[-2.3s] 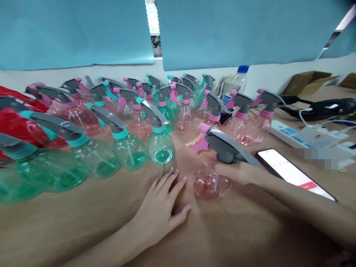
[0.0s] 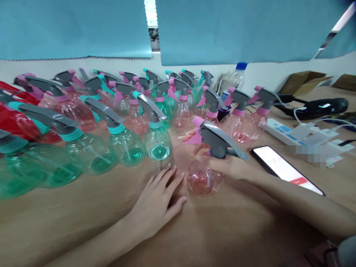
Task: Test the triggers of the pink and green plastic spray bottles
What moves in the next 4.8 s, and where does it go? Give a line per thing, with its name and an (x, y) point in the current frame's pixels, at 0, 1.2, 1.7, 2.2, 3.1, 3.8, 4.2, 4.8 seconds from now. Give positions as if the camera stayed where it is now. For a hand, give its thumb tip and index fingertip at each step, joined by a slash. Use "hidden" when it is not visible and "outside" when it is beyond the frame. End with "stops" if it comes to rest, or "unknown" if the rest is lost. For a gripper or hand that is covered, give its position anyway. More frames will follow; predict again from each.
right hand: (202, 159)/(200, 158) (205, 161)/(200, 161) (207, 160)/(200, 152) (207, 162)/(204, 157) (198, 157)/(194, 156) (199, 159)/(195, 159) (200, 163)/(188, 153) (198, 161)/(194, 159)

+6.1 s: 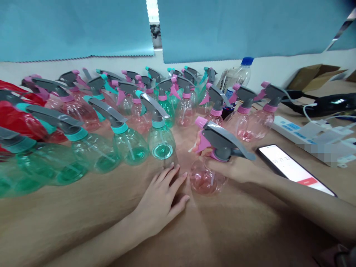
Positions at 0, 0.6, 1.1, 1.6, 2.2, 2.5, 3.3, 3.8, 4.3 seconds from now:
pink spray bottle with grey head: (214, 162) (213, 171) (213, 171) (214, 163) stops
right hand: (206, 159)/(207, 161) (200, 171)/(196, 161) (200, 166)/(195, 161) (204, 159)/(198, 160) (205, 162)/(204, 163) (206, 161)/(206, 162) (209, 161)/(210, 164) (206, 159)/(189, 149) (207, 159)/(203, 162)

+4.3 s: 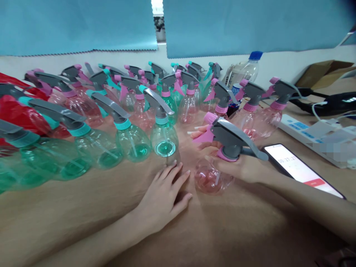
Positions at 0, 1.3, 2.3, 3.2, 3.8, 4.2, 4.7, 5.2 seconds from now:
pink spray bottle with grey head: (221, 161) (221, 161) (222, 162) (218, 158) (217, 156) (200, 138) (191, 124) (191, 124)
right hand: (212, 157)/(208, 160) (211, 158)/(212, 160) (210, 156)/(215, 161) unknown

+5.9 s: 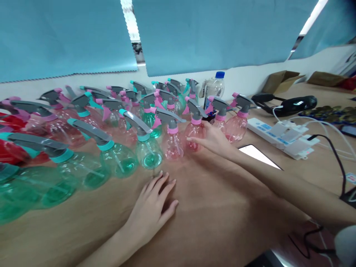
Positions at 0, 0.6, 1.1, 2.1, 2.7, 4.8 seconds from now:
pink spray bottle with grey head: (195, 128) (216, 157) (211, 182) hidden (199, 185) (205, 178)
left hand: (175, 200)/(176, 183) (198, 189)/(193, 164) (216, 204)/(196, 164) (188, 226)/(179, 187) (176, 214)/(176, 189) (177, 213)/(178, 191)
right hand: (189, 139)/(197, 122) (209, 171)/(213, 148) (208, 202)/(210, 171) unknown

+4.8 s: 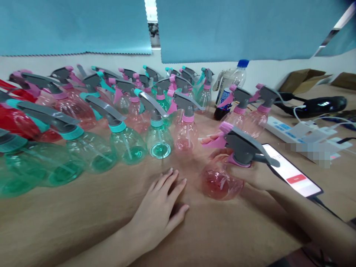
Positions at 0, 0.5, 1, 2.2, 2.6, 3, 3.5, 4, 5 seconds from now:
right hand: (220, 165)/(214, 162) (218, 165)/(210, 161) (222, 164)/(219, 168) (219, 163)/(217, 171) (218, 160)/(211, 156) (216, 164)/(212, 165) (216, 164)/(211, 165) unknown

